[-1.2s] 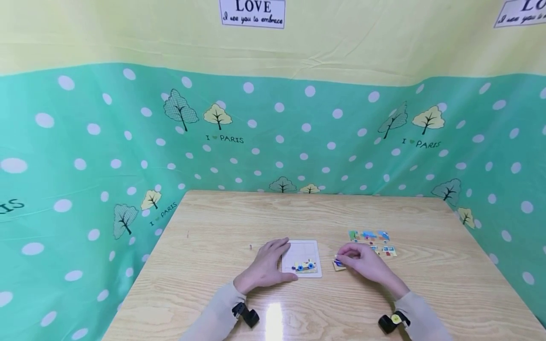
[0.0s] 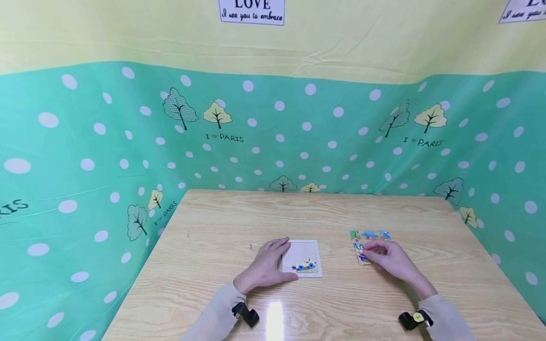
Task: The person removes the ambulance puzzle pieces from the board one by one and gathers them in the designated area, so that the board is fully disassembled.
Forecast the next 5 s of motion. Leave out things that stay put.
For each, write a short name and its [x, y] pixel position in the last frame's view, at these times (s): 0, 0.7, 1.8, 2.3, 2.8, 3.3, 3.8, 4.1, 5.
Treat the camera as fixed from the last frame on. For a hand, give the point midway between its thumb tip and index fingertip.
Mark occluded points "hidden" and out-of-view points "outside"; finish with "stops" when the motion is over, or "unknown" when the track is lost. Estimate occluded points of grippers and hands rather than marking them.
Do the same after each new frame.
right hand: [362, 254] [365, 265] [365, 270] [358, 266] [340, 265] [330, 266] [311, 267] [298, 265] [293, 271]

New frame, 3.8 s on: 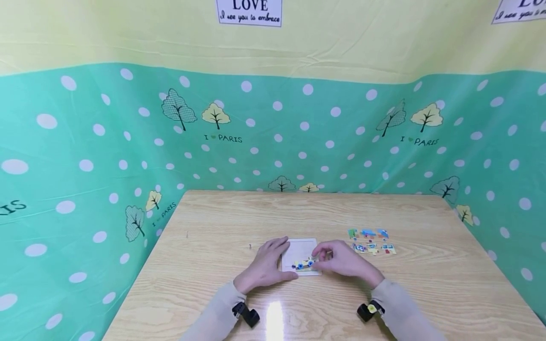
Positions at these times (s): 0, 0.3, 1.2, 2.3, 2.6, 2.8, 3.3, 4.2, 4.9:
puzzle piece with blue wheel and red-blue tab: [300, 267] [300, 267] [299, 264] [302, 264] [302, 264] [302, 264] [305, 264] [322, 262] [340, 258]
right hand: [310, 266] [298, 264] [292, 270] [295, 268] [296, 269] [296, 268] [299, 268] [317, 266] [336, 263]

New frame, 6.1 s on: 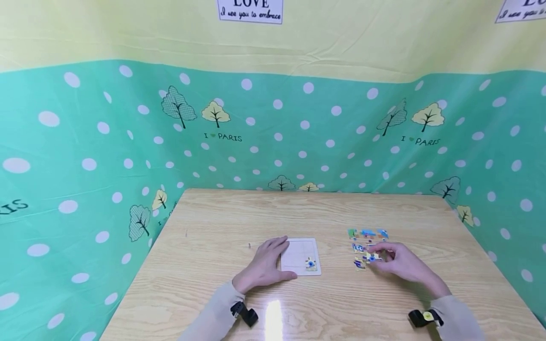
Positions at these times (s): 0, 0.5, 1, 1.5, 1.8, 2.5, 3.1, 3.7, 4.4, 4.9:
right hand: [368, 261] [374, 269] [380, 261] [379, 267] [377, 265] [367, 262] [347, 264] [327, 264] [308, 264] [307, 265]

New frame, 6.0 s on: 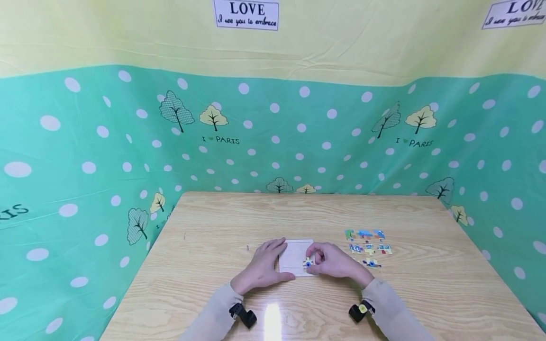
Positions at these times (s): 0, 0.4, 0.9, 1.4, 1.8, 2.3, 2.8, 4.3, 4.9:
white and yellow corner puzzle piece with blue wheel: [309, 264] [308, 264] [308, 265] [312, 263] [322, 261] [337, 258] [351, 259] [388, 261] [388, 263]
right hand: [305, 267] [305, 264] [305, 264] [311, 260] [321, 257] [337, 255] [349, 254] [386, 256] [387, 258]

